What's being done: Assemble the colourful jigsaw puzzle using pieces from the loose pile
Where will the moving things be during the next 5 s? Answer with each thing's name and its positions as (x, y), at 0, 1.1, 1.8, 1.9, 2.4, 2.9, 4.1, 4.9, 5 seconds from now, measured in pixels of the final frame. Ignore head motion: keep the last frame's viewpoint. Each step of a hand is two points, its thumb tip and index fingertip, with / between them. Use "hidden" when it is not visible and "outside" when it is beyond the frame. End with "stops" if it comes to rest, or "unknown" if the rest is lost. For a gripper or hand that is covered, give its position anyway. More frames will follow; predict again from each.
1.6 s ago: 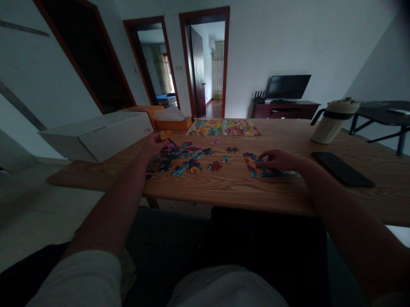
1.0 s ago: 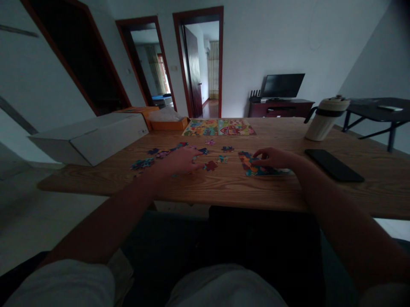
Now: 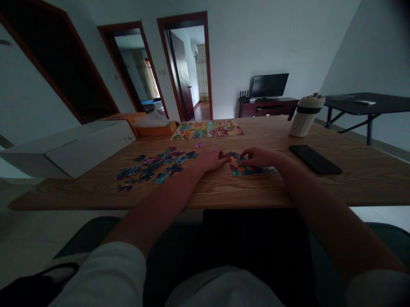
right hand: (237, 165)/(240, 161) (238, 164)/(241, 161) (238, 165)/(240, 161) (238, 165)/(241, 161) (238, 165)/(240, 161) (238, 166)/(237, 160) (238, 166)/(238, 160) (245, 165)/(249, 161) (245, 165)/(250, 161)

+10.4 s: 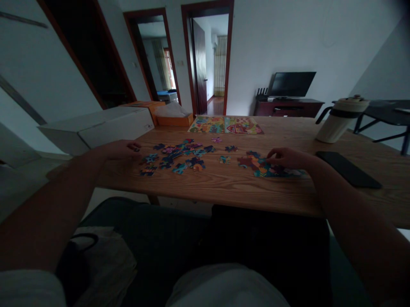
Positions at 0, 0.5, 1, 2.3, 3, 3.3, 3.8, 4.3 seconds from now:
red-brown puzzle piece: hidden (145, 155) hidden (240, 153) stops
left hand: (149, 155)/(142, 149) (152, 165)/(150, 160) unknown

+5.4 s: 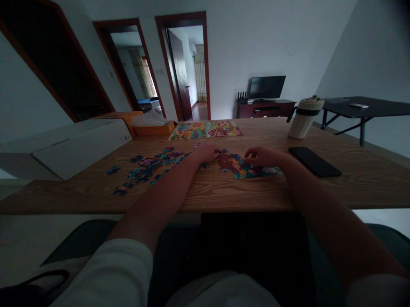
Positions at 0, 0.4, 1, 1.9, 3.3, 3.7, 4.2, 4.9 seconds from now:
left hand: (219, 154)/(222, 153) (216, 154)/(224, 151) (219, 162)/(226, 158) (233, 159)/(229, 159) (119, 179)/(119, 175) (121, 182)/(121, 179) (136, 169)/(140, 165) (138, 153)/(138, 148)
right hand: (242, 162)/(245, 161) (241, 162)/(245, 161) (242, 162)/(245, 161) (243, 162)/(245, 161) (283, 237)/(301, 219) stops

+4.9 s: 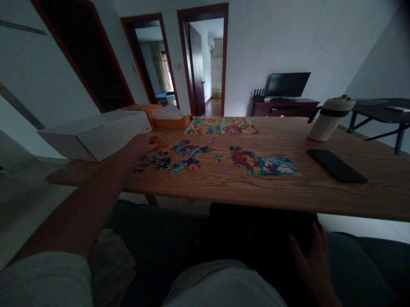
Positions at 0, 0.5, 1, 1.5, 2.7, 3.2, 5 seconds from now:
left hand: (157, 142)/(157, 138) (163, 148)/(164, 143) (189, 165)/(191, 159) (181, 156)/(185, 145) (154, 174)/(151, 171) (152, 179)/(151, 175) unknown

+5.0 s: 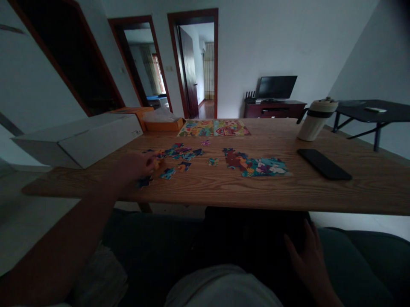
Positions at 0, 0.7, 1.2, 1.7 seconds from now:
orange and dark puzzle piece: hidden (235, 134) (241, 146) (237, 148)
right hand: (287, 236)/(303, 220) (232, 139)/(229, 133) (243, 146)/(237, 142) (238, 147)/(238, 142)

